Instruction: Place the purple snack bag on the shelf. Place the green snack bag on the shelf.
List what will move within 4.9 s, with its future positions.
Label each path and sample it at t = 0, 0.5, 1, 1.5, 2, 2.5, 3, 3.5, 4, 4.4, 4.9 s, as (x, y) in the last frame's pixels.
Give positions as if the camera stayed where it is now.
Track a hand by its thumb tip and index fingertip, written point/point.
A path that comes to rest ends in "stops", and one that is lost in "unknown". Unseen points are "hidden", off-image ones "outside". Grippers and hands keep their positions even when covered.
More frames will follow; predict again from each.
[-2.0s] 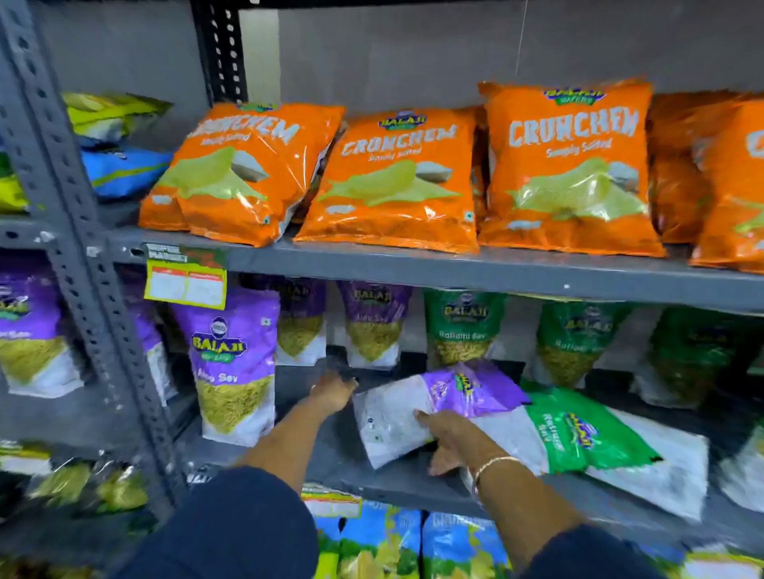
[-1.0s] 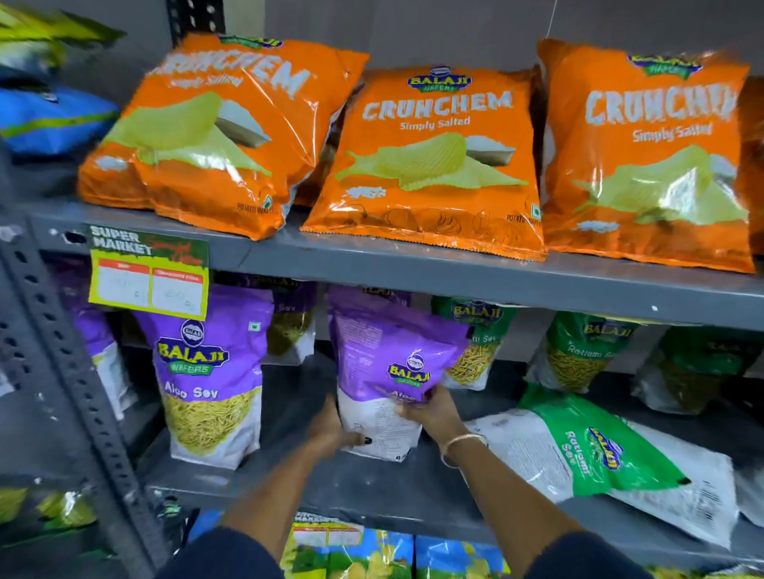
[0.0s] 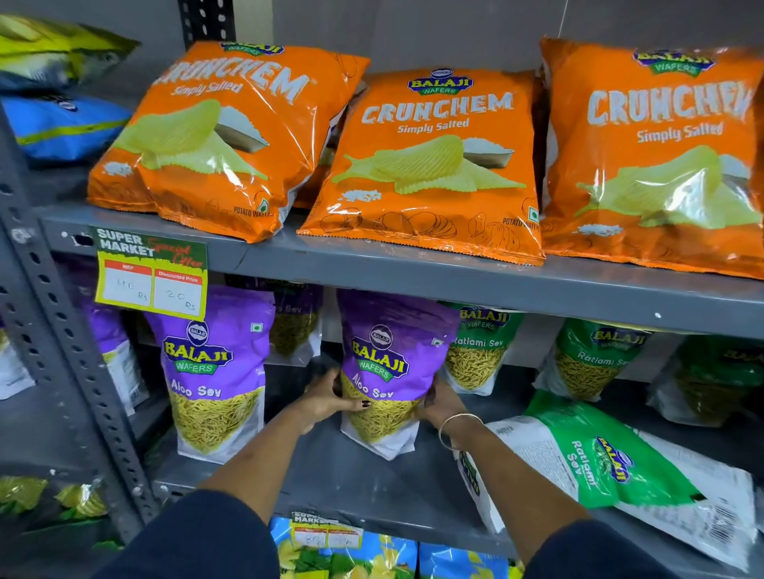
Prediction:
green Ratlami Sev snack bag: (573, 463) (573, 463) (557, 465) (538, 421) (510, 420) (514, 443) (518, 433) stops
green Ratlami Sev snack bag: (692, 501) (692, 501) (692, 501) (692, 501) (692, 501) (692, 501) (692, 501) (671, 486) (692, 485) (703, 454) (676, 429)
left hand: (370, 409)/(347, 372) (366, 454)/(349, 453) (505, 447)/(469, 412) (507, 468)/(454, 416) (465, 489)/(463, 444) (499, 497)/(473, 416) (486, 476)/(459, 417) unknown
right hand: (413, 422)/(419, 383) (435, 400)/(445, 398) (545, 462)/(538, 505) (532, 463)/(544, 440) (524, 467)/(551, 444) (524, 518)/(536, 446) (541, 504)/(535, 446) (602, 466)/(598, 431) (676, 458)/(716, 468) (707, 479)/(694, 462) (680, 464)/(686, 452)

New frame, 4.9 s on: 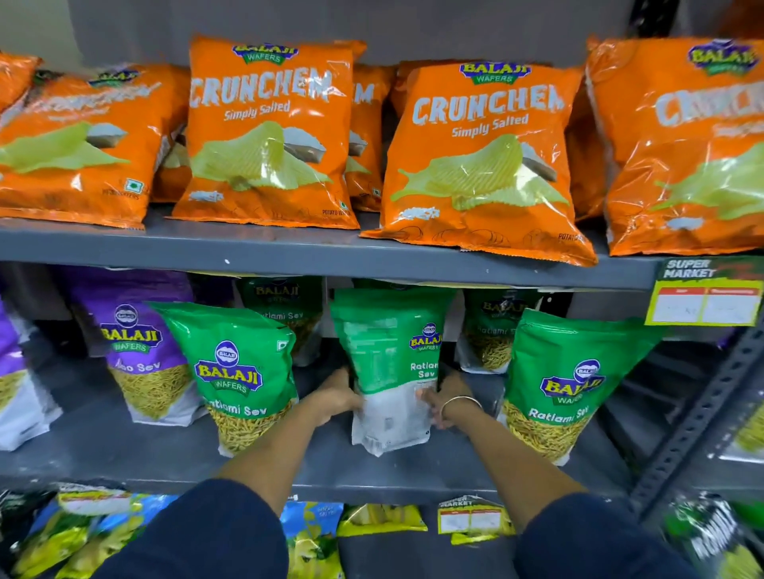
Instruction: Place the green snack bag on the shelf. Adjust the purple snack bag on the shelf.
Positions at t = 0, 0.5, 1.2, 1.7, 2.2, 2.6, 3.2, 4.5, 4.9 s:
purple Aloo Sev snack bag: (137, 349) (137, 349) (137, 349) (137, 349) (137, 349) (137, 349) (137, 349) (147, 341) (95, 364)
green Ratlami Sev snack bag: (235, 380) (235, 380) (235, 380) (235, 380) (235, 380) (235, 380) (246, 381) (220, 376) (220, 376)
green Ratlami Sev snack bag: (392, 368) (407, 366) (413, 363) (417, 363) (414, 376) (405, 379) (417, 381) stops
left hand: (366, 404)/(366, 374) (412, 398)/(383, 352) (408, 400)/(398, 373) (406, 411)/(391, 369) (398, 423)/(385, 388) (392, 425)/(376, 390) (234, 442)/(219, 415) (141, 394)/(127, 368) (109, 409)/(94, 387)
right hand: (417, 400)/(429, 390) (411, 415)/(435, 383) (422, 300)/(441, 311) (423, 410)/(430, 408) (420, 422)/(444, 390) (409, 425)/(436, 396) (273, 443)/(307, 415) (148, 408)/(203, 360) (77, 389)/(166, 351)

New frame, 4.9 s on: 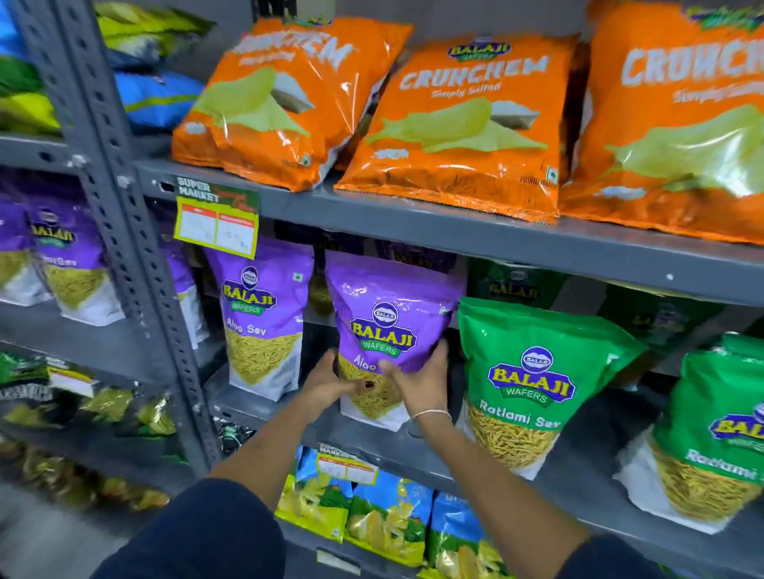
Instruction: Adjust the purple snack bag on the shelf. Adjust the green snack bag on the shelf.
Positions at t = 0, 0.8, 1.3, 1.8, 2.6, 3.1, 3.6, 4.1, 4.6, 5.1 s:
purple Aloo Sev snack bag: (384, 341) (384, 332) (374, 335) stops
green Ratlami Sev snack bag: (529, 387) (529, 387) (529, 387) (529, 387) (510, 383) (505, 380) stops
green Ratlami Sev snack bag: (716, 436) (716, 436) (716, 436) (716, 436) (716, 436) (716, 436) (702, 422) (711, 424) (714, 427) (730, 426)
left hand: (376, 385)/(351, 358) (363, 393)/(341, 360) (358, 390)/(338, 358) (450, 433)/(432, 414) (498, 434)/(461, 375) (618, 512)/(586, 486) (738, 491)/(623, 420) (686, 480)/(622, 424) (696, 486)/(643, 428) (539, 473)/(519, 478)
right hand: (370, 363)/(426, 336) (379, 366)/(376, 355) (366, 396)/(401, 367) (537, 485)/(551, 485) (536, 309)/(542, 296) (757, 549)/(760, 523) outside outside (753, 497)/outside (626, 508)/(637, 505)

